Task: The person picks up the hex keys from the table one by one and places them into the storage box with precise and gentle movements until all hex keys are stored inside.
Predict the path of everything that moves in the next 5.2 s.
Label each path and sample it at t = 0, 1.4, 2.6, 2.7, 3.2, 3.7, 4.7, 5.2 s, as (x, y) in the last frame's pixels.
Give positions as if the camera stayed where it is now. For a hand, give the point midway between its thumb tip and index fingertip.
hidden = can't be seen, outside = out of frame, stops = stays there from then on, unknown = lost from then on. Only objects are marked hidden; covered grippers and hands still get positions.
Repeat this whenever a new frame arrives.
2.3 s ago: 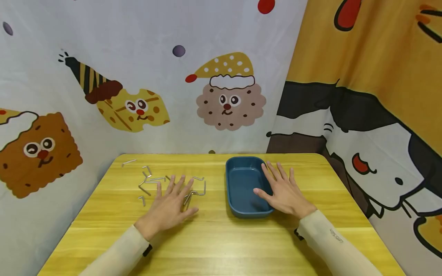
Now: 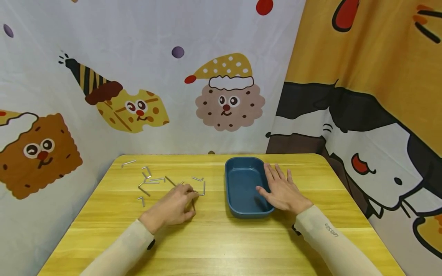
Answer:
long silver hex key: (204, 189) (204, 189) (204, 189) (203, 199) (215, 193) hidden hidden hidden
left hand: (198, 204) (203, 207) (205, 203) (208, 201) (220, 193) (232, 188) (257, 176) (265, 177)

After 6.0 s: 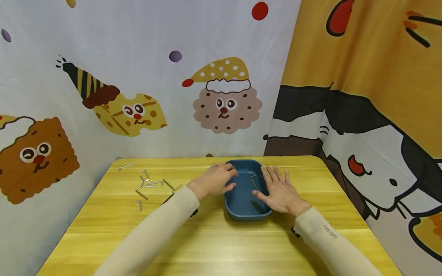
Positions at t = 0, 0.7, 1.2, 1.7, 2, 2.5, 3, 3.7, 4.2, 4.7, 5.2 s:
medium silver hex key: hidden hidden hidden hidden hidden hidden hidden (208, 184) (216, 179) hidden hidden
left hand: (238, 182) (211, 188) (205, 194) (205, 195) (205, 195) (204, 196) (205, 195) (210, 185) (218, 179) (230, 177) (240, 176)

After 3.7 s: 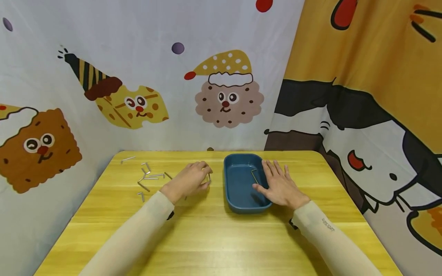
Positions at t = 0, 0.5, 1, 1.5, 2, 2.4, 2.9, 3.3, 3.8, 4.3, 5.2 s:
medium silver hex key: (209, 177) (217, 172) hidden hidden hidden hidden hidden hidden hidden hidden (246, 175)
left hand: (212, 178) (219, 173) (232, 171) (241, 170) (245, 171) (248, 171) (251, 172) (254, 172) (254, 174) (253, 174) (244, 175)

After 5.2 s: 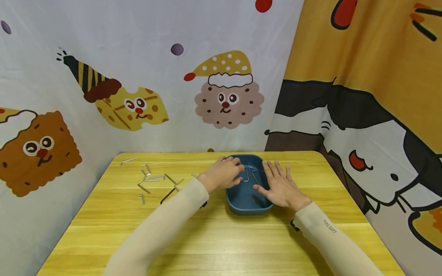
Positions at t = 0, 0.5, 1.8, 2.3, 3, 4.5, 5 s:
left hand: (244, 176) (232, 175) (197, 177) stops

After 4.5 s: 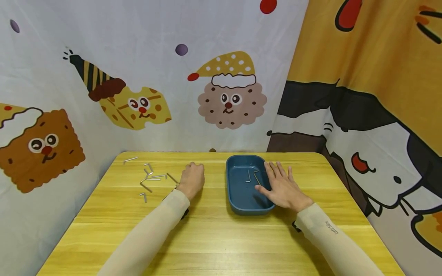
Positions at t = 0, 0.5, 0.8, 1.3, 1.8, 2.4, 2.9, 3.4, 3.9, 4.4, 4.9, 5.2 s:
left hand: (203, 174) (202, 175) (203, 175) (208, 172) (217, 169) (230, 168) (238, 169) (242, 169) (247, 171) stops

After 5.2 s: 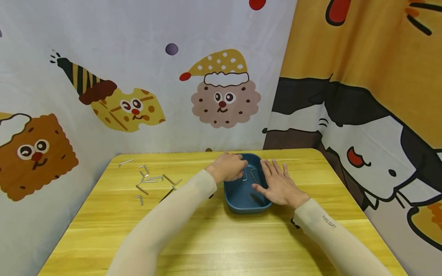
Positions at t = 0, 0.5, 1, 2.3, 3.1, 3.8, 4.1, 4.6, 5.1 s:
left hand: (245, 171) (240, 170) (231, 168) (191, 193) (190, 195) (193, 196) (194, 196) (195, 195) (198, 191)

